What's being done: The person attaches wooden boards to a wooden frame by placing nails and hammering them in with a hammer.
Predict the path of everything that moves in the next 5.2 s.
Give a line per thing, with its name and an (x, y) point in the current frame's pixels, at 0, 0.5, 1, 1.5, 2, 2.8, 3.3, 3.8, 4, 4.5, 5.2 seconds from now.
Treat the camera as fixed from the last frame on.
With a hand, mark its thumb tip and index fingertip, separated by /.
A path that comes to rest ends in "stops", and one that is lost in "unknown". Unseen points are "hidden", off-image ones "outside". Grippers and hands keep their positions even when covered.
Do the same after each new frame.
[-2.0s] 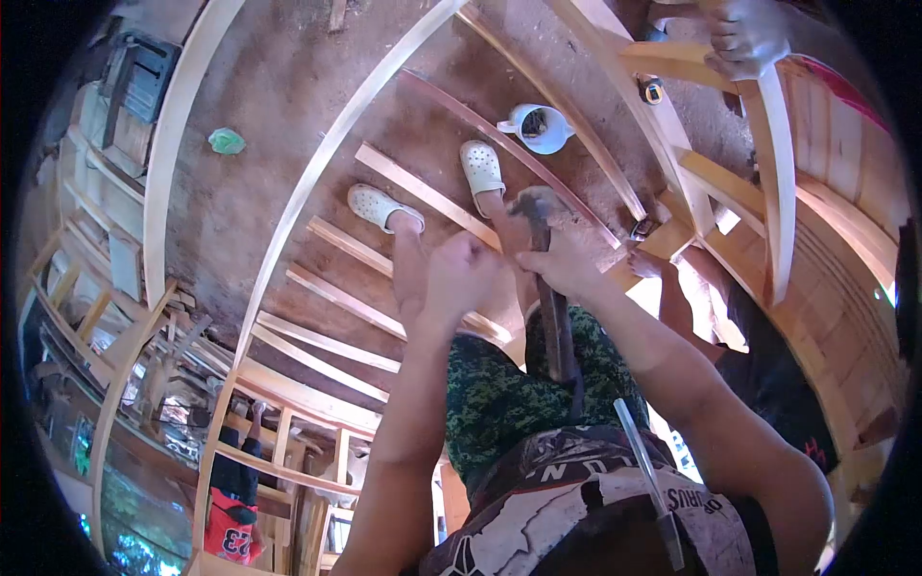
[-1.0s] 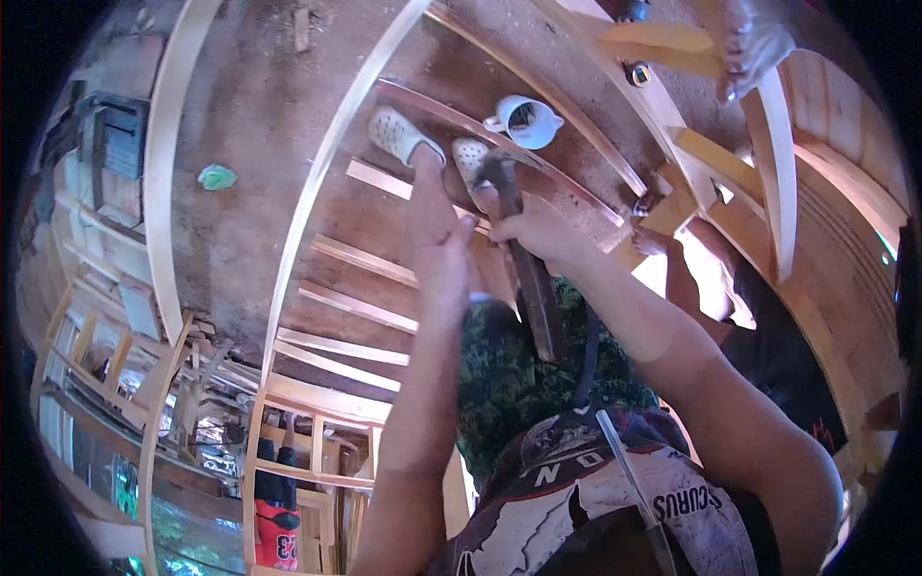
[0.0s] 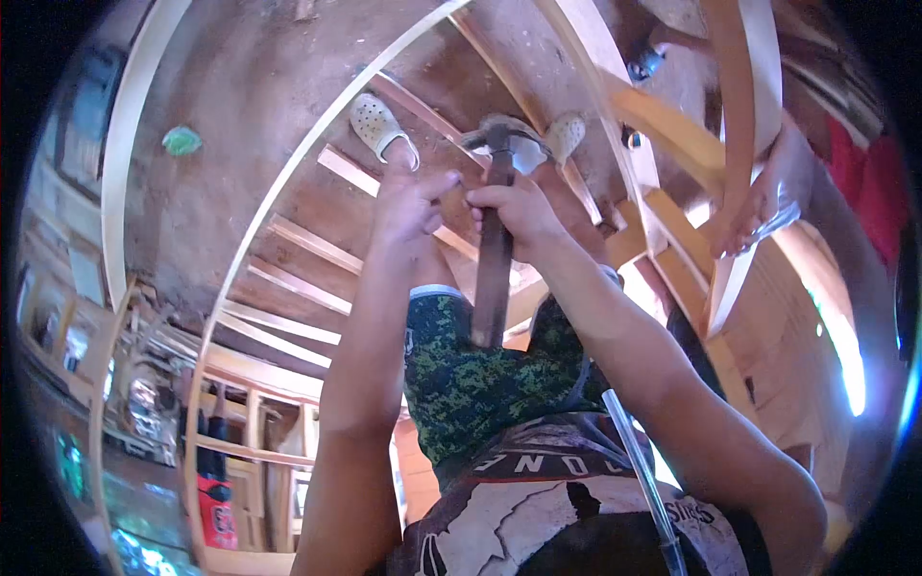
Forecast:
claw hammer with dark handle: (496, 223) (573, 214) (560, 227) (556, 222) (556, 215) (518, 206) (388, 27) (393, 22) (376, 28) (372, 28) outside
thin metal nail: hidden hidden (360, 60) (371, 60) (369, 59) (370, 56) (369, 54) (352, 39) stops
left hand: (452, 179)/(432, 167) (358, 59)/(356, 63) (369, 53)/(365, 54) (377, 56)/(372, 57) (380, 54)/(376, 54) (369, 54)/(374, 59) (378, 59)/(381, 59) (366, 49)/(362, 50) (365, 50)/(364, 50) (360, 48)/(362, 52) (362, 40)/(364, 45)
right hand: (470, 195)/(480, 187) (546, 189)/(551, 189) (537, 208)/(544, 206) (532, 204)/(538, 203) (532, 197)/(535, 195) (488, 187)/(499, 183) (347, 24)/(365, 18) (365, 33)/(377, 26) (372, 39)/(380, 33) (379, 45)/(383, 39) outside

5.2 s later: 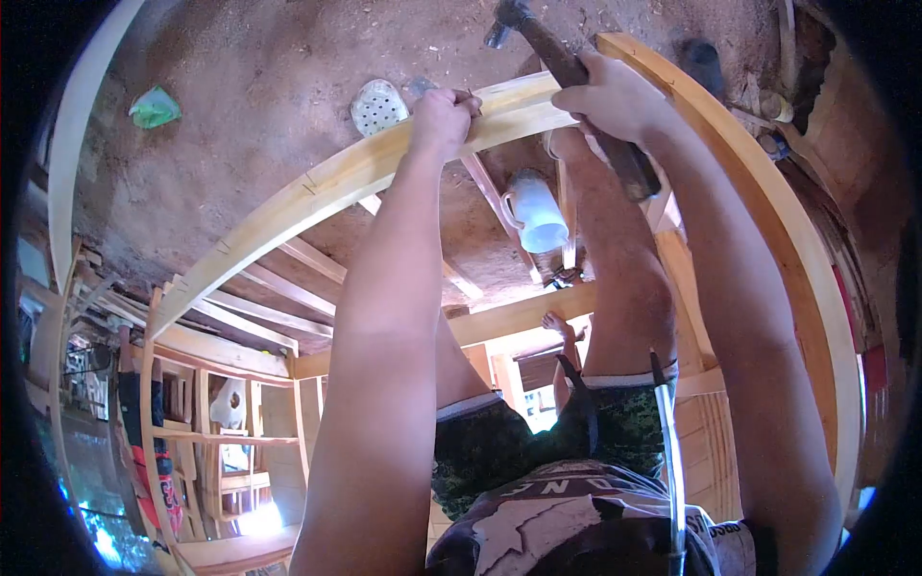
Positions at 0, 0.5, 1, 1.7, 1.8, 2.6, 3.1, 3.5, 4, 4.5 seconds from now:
claw hammer with dark handle: (573, 84) (556, 92) (560, 61) (548, 48) (559, 30) (500, 115) (467, 218) (509, 199) (556, 43) (572, 119)
thin metal nail: hidden hidden hidden hidden hidden (412, 202) (407, 249) (427, 226) hidden hidden
left hand: (477, 100)/(473, 103) (477, 99)/(472, 105) (479, 104)/(474, 106) (483, 108)/(477, 105) (477, 103)/(470, 103) (398, 158)/(404, 136) (366, 226)/(383, 210) (434, 209)/(450, 201) (416, 111)/(414, 116) (414, 107)/(410, 112)
right hand: (563, 99)/(574, 85) (552, 116)/(559, 92) (543, 84)/(557, 64) (542, 65)/(552, 53) (537, 55)/(547, 43) (504, 144)/(491, 116) (444, 241)/(453, 243) (499, 232)/(504, 200) (542, 65)/outside (555, 124)/(549, 113)

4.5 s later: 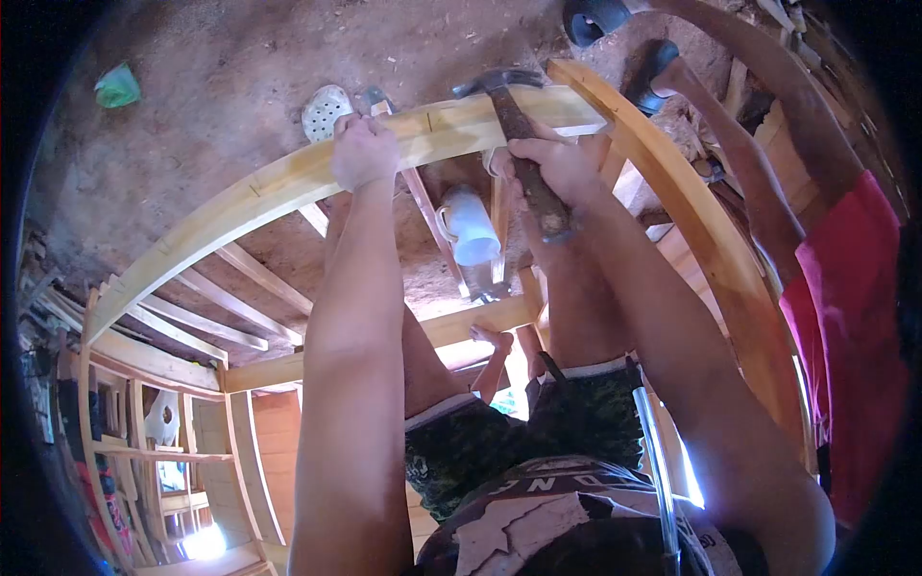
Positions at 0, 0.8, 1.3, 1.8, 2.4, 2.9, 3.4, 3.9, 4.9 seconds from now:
claw hammer with dark handle: (523, 144) (495, 70) (499, 85) (504, 91) (490, 79) (489, 61) (466, 22) (480, 86) (619, 220)
left hand: (370, 118)/(365, 122) (366, 118)/(361, 125) (420, 108)/(416, 116) (420, 106)/(416, 110) (420, 106)/(413, 110) (419, 103)/(414, 103) (421, 108)/(418, 104) (354, 120)/(349, 134) (458, 294)/(468, 268)
right hand: (508, 147)/(502, 137) (496, 96)/(488, 32) (513, 114)/(487, 52) (516, 117)/(490, 54) (492, 96)/(464, 51) (480, 71)/(468, 47) (454, 34)/(449, 20) (467, 65)/(460, 41) (600, 209)/(599, 189)

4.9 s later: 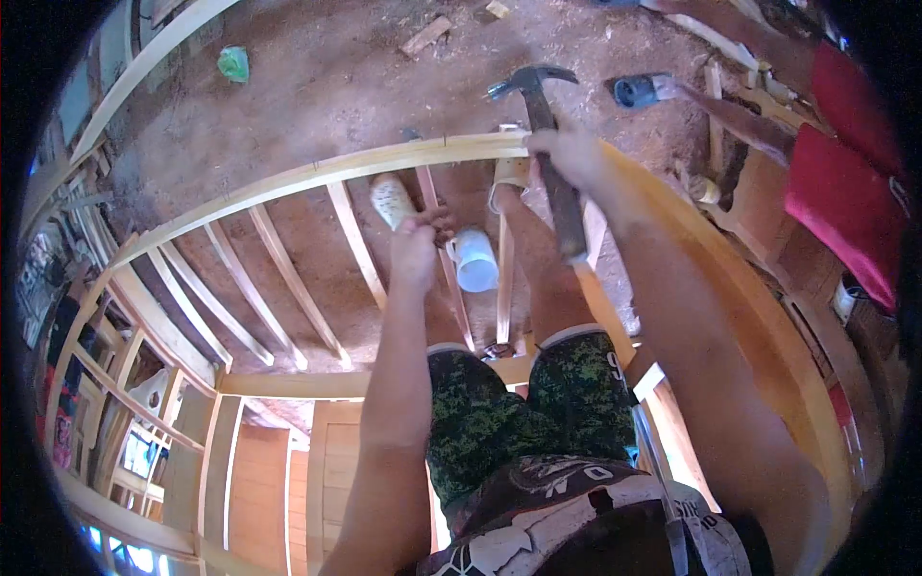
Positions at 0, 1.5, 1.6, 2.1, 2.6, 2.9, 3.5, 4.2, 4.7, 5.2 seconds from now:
claw hammer with dark handle: (549, 151) (469, 119) (468, 145) (455, 353) (540, 387) (572, 394) (531, 428) (480, 464) (536, 464) hidden
left hand: (434, 232)/(446, 213) (378, 311)/(379, 299) (383, 306)/(386, 293) (414, 344)/(401, 284) (529, 386)/(549, 361) (538, 402)/(554, 385) (498, 401)/(500, 393) (456, 471)/(449, 466) outside outside
right hand: (528, 136)/(532, 132) (459, 129)/(470, 122) (459, 173)/(475, 158) (427, 351)/(433, 334) (531, 380)/(530, 368) (568, 385)/(566, 377) (504, 400)/(506, 384) (464, 475)/(466, 462) (524, 458)/(529, 453) (525, 471)/(528, 464)

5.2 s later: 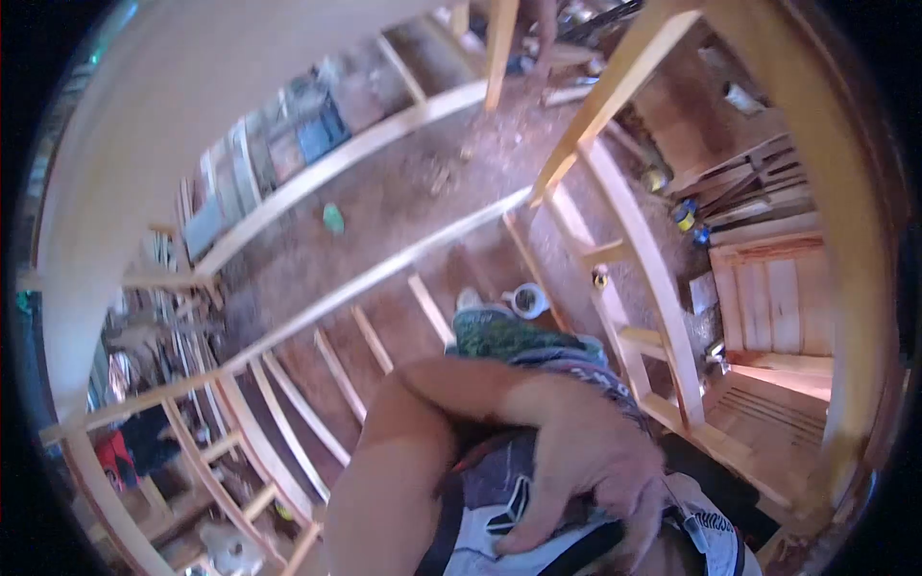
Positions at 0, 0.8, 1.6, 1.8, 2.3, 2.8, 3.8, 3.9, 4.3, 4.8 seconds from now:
claw hammer with dark handle: hidden hidden (620, 267) (629, 264) (618, 260) (557, 232) (553, 171) (553, 167) (551, 152) (526, 166)
left hand: (494, 552)/(588, 540) (683, 549)/(692, 479) (732, 483)/(732, 424) (589, 313)/(598, 328) (573, 229)/(582, 236) (513, 221)/(513, 221) unknown
right hand: (629, 380)/(632, 378) (622, 303)/(621, 299) (610, 272)/(605, 265) (614, 265)/(615, 262) (602, 253)/(599, 244) (543, 224)/(544, 229) unknown

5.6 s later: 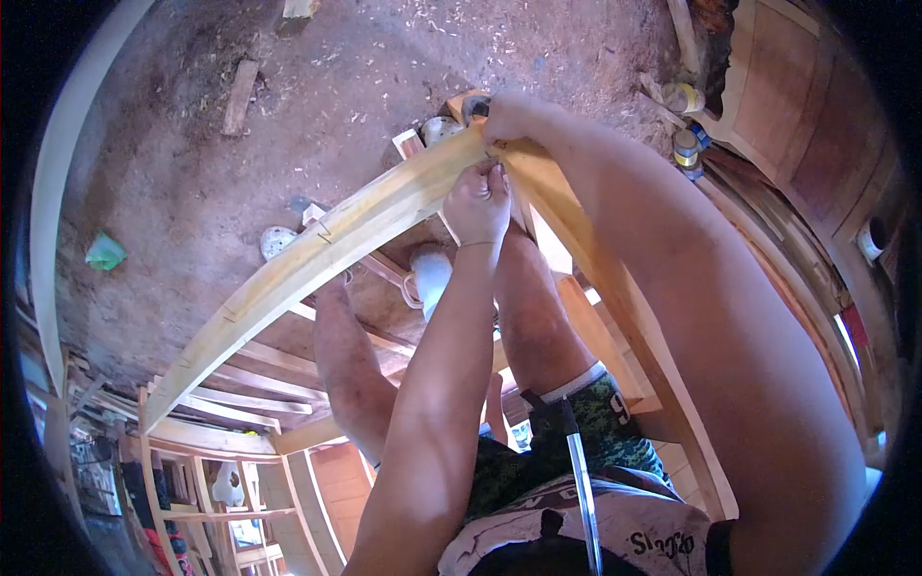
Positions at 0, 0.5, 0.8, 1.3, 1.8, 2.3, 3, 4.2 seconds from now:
claw hammer with dark handle: (481, 109) (476, 113) (478, 112) (509, 119) (557, 86) (550, 111) (540, 74) (539, 88)
thin metal nail: (490, 158) (491, 159) (489, 159) (482, 148) (475, 139) (478, 139) (479, 140) (463, 132)
left hand: (498, 169)/(493, 167) (496, 169)/(490, 166) (494, 168)/(488, 165) (482, 140)/(475, 139) (480, 142)/(480, 141) (477, 140)/(476, 142) (477, 143)/(472, 144) (466, 129)/(460, 133)
right hand: (489, 143)/(497, 126) (493, 145)/(490, 130) (494, 143)/(488, 129) (485, 125)/(493, 117) (561, 114)/(573, 108) (556, 134)/(570, 125) (544, 120)/(563, 115) (545, 127)/(558, 124)

